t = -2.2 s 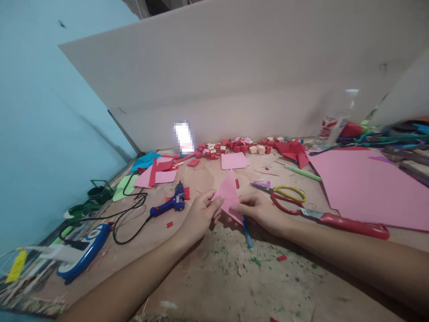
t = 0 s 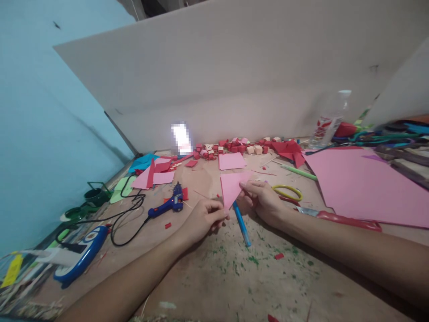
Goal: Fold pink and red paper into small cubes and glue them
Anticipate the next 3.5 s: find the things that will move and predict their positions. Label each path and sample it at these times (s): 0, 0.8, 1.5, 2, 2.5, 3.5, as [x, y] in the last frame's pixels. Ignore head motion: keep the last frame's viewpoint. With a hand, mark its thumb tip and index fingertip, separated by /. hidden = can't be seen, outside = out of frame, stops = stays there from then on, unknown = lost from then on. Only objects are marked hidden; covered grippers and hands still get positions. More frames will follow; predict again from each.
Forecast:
folded pink paper triangle: [232, 187] [229, 199] [227, 198] [221, 195] [215, 189] [217, 193]
left hand: [233, 210]/[228, 222] [232, 201]/[225, 214] [225, 196]/[220, 208] [226, 196]/[219, 206] [219, 190]/[215, 200] [218, 191]/[214, 198]
right hand: [238, 182]/[246, 197] [230, 194]/[239, 209] [227, 199]/[243, 215] [225, 202]/[244, 216] [225, 203]/[236, 216] [222, 204]/[234, 213]

